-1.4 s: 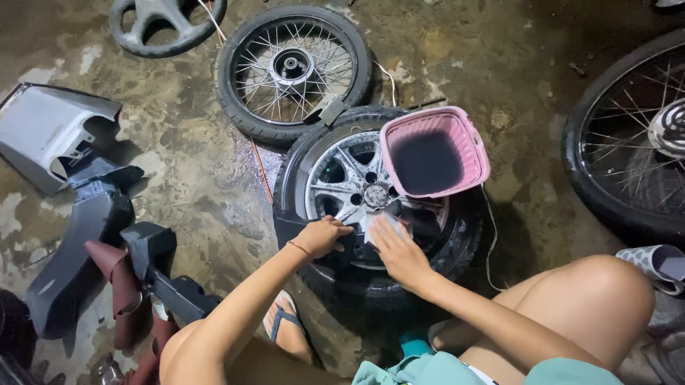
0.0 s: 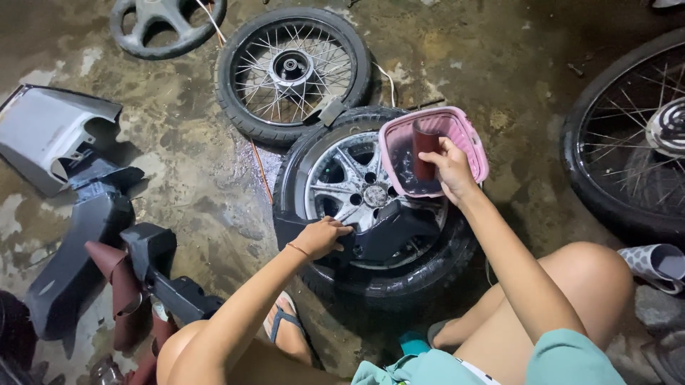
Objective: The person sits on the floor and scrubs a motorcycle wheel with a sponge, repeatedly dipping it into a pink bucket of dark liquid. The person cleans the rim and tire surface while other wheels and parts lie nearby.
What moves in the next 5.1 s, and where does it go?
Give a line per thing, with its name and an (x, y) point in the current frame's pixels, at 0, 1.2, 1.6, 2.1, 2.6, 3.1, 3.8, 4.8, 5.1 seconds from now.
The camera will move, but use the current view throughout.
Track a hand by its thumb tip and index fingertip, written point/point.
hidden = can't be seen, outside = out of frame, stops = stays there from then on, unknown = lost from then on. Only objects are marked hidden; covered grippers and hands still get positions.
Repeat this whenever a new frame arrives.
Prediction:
reddish-brown sandpaper sheet with grey back: (426, 152) (374, 232) (383, 239) (386, 244) (386, 238) (385, 240) (397, 220) (388, 226) (382, 235)
right hand: (418, 155)/(424, 143) (383, 252)/(377, 238) (381, 260)/(374, 244) (379, 258)/(373, 242) (387, 254)/(374, 229) (387, 253)/(374, 232) (395, 239)/(385, 214) (392, 241)/(379, 221) (385, 253)/(368, 230)

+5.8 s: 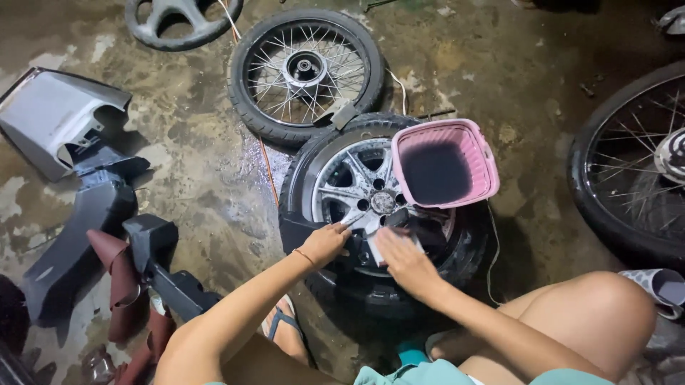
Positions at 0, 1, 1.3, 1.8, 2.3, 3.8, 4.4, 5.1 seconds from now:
reddish-brown sandpaper sheet with grey back: (387, 246) (405, 221) (391, 235) (397, 227) (400, 222) (409, 221) (410, 219) (382, 243)
right hand: (390, 266)/(376, 240) (404, 240)/(397, 214) (397, 249)/(385, 230) (398, 240)/(389, 222) (401, 236)/(393, 218) (403, 237)/(400, 212) (405, 238)/(399, 214) (378, 255)/(371, 240)

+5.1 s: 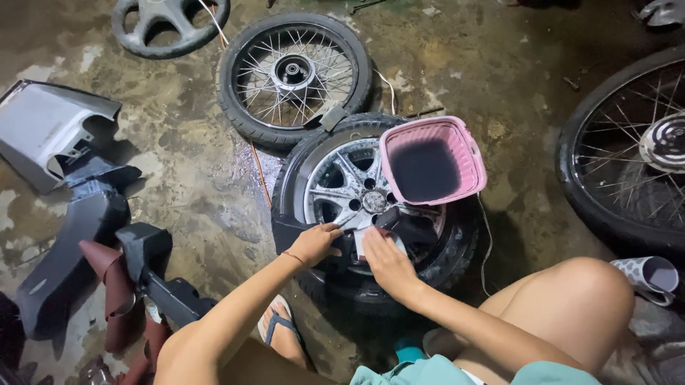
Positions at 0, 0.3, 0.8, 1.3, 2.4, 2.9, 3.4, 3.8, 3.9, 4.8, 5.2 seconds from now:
reddish-brown sandpaper sheet with grey back: (374, 242) (393, 218) (398, 214) (382, 230) (427, 170) (427, 184) (369, 241) (373, 237) (385, 224) (371, 244) (373, 252)
right hand: (370, 254)/(362, 239) (386, 227)/(383, 216) (392, 222)/(391, 214) (378, 240)/(370, 225) (424, 160)/(425, 155) (424, 174)/(423, 179) (370, 251)/(361, 236) (376, 244)/(368, 230) (384, 232)/(378, 219) (371, 256)/(368, 237) (374, 264)/(369, 245)

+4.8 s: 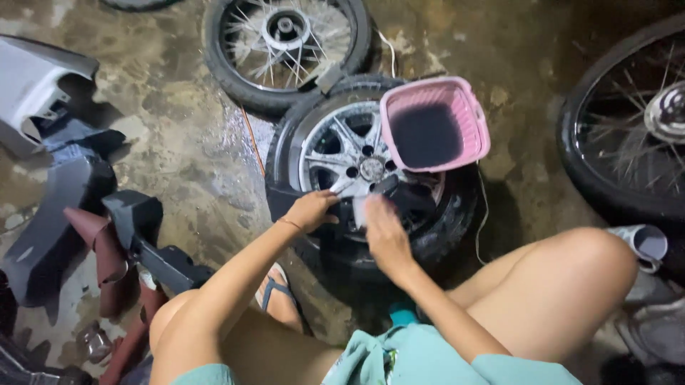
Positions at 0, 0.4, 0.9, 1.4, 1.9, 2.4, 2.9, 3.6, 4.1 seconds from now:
reddish-brown sandpaper sheet with grey back: (370, 211) (372, 218) (382, 208) (396, 203) (380, 216) (363, 226) (360, 227) (401, 187) (380, 193)
right hand: (370, 223)/(368, 203) (373, 231)/(368, 212) (380, 221)/(382, 201) (384, 221)/(393, 195) (370, 231)/(375, 207) (360, 242)/(359, 219) (356, 240)/(354, 219) (388, 199)/(393, 179) (375, 206)/(374, 186)

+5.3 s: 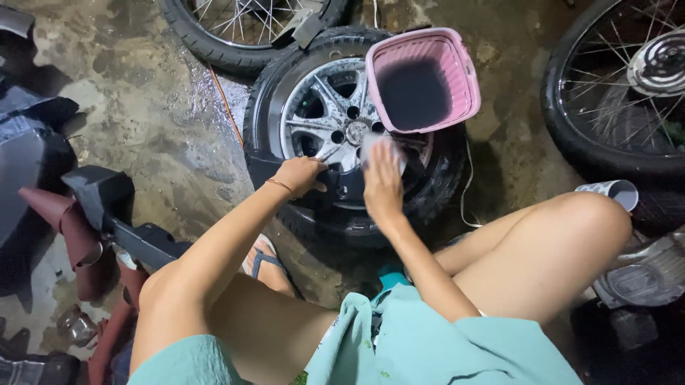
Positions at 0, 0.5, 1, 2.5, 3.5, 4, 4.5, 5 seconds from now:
reddish-brown sandpaper sheet with grey back: (381, 154) (384, 158) (394, 162) (353, 204) (397, 155) (366, 187) (389, 162) (391, 163)
right hand: (366, 169)/(372, 146) (368, 174)/(377, 149) (376, 176)/(389, 154) (341, 218)/(334, 199) (355, 171)/(391, 142) (339, 205)/(354, 174) (362, 173)/(382, 145) (361, 175)/(382, 147)

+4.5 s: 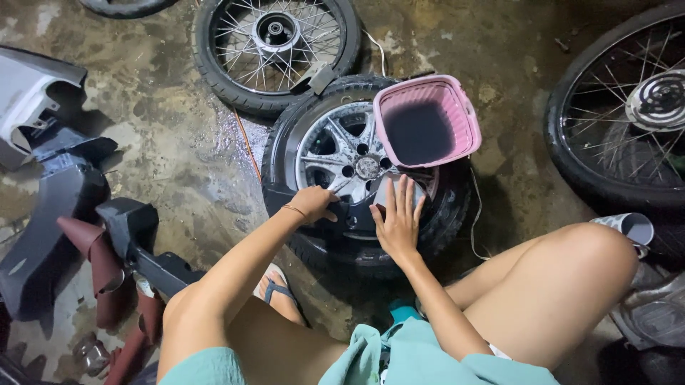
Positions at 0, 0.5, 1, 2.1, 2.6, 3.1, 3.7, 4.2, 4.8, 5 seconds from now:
reddish-brown sandpaper sheet with grey back: (397, 195) (398, 195) (392, 205) (411, 185) (373, 224) (369, 229) (401, 192) (363, 235) (366, 230) (395, 200)
right hand: (371, 205)/(390, 179) (371, 206)/(390, 181) (364, 219)/(384, 193) (387, 196)/(405, 175) (353, 240)/(367, 214) (348, 246)/(361, 218) (372, 205)/(395, 179) (340, 259)/(353, 225) (344, 252)/(355, 219) (368, 217)/(391, 190)

